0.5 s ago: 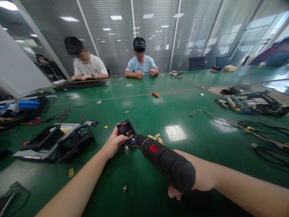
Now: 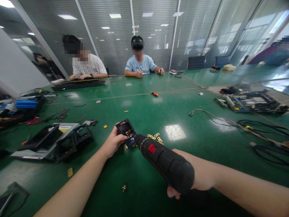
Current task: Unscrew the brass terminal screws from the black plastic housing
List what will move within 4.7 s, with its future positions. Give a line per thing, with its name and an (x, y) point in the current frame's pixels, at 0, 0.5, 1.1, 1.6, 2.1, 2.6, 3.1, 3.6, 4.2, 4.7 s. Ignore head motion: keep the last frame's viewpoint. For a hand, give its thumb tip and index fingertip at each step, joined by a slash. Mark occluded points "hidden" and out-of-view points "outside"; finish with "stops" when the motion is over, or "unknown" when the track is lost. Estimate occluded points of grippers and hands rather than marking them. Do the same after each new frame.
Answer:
black cordless drill: (166, 163) (166, 163) (166, 164) (166, 164) (166, 164) (167, 162) (168, 155) (168, 153) (169, 153) (173, 150)
right hand: (179, 216)/(166, 186) outside/(169, 188) (175, 215)/(166, 187) outside/(164, 186) outside/(167, 188) (174, 208)/(157, 182) (178, 202)/(152, 170) (179, 198)/(157, 168) (173, 196)/(162, 171) (165, 173)/(153, 148)

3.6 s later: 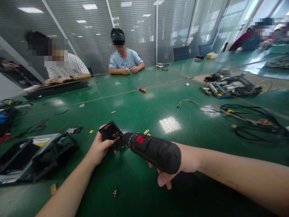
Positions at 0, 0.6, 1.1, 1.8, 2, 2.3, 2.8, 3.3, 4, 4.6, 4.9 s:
black cordless drill: (154, 151) (154, 151) (157, 148) (155, 151) (153, 155) (153, 149) (148, 152) (148, 153) (149, 153) (152, 152) (153, 151)
right hand: (164, 199)/(144, 169) (158, 197)/(149, 171) (150, 174)/(138, 149) (156, 196)/(136, 153) (150, 188)/(138, 156) (153, 172)/(147, 136) (164, 164)/(152, 157) (163, 167)/(149, 161) (166, 169)/(149, 159) (153, 172)/(145, 133) (152, 182)/(151, 174)

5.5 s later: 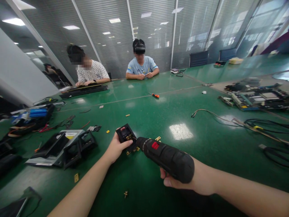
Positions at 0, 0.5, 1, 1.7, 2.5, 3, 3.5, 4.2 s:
black cordless drill: (167, 158) (168, 154) (168, 153) (168, 154) (169, 152) (169, 153) stops
right hand: (164, 185)/(168, 179) (165, 186)/(162, 175) (185, 190)/(158, 173) (193, 169)/(160, 169) (203, 205)/(153, 167) (205, 208)/(160, 176) (204, 208)/(161, 177) (206, 209)/(163, 179)

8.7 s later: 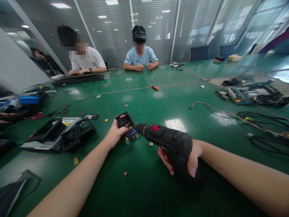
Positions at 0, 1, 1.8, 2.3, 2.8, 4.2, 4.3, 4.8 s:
right hand: (197, 184)/(164, 162) (196, 184)/(164, 161) (195, 185)/(165, 163) (194, 185)/(165, 163) (194, 184)/(165, 163) (193, 190)/(160, 163) (191, 190)/(160, 163) (187, 187)/(150, 148)

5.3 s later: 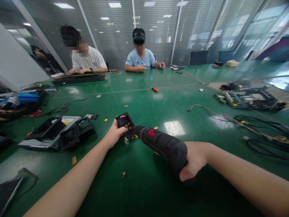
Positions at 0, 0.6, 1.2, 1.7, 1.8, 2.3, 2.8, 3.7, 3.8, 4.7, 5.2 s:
right hand: (185, 188)/(161, 168) (184, 187)/(155, 163) (183, 184)/(153, 157) (184, 186)/(161, 167) (184, 185)/(162, 169) (183, 185)/(161, 168) (184, 185)/(164, 169) (183, 187)/(160, 165) (184, 187)/(156, 161) (184, 187)/(154, 161) (184, 187)/(149, 148)

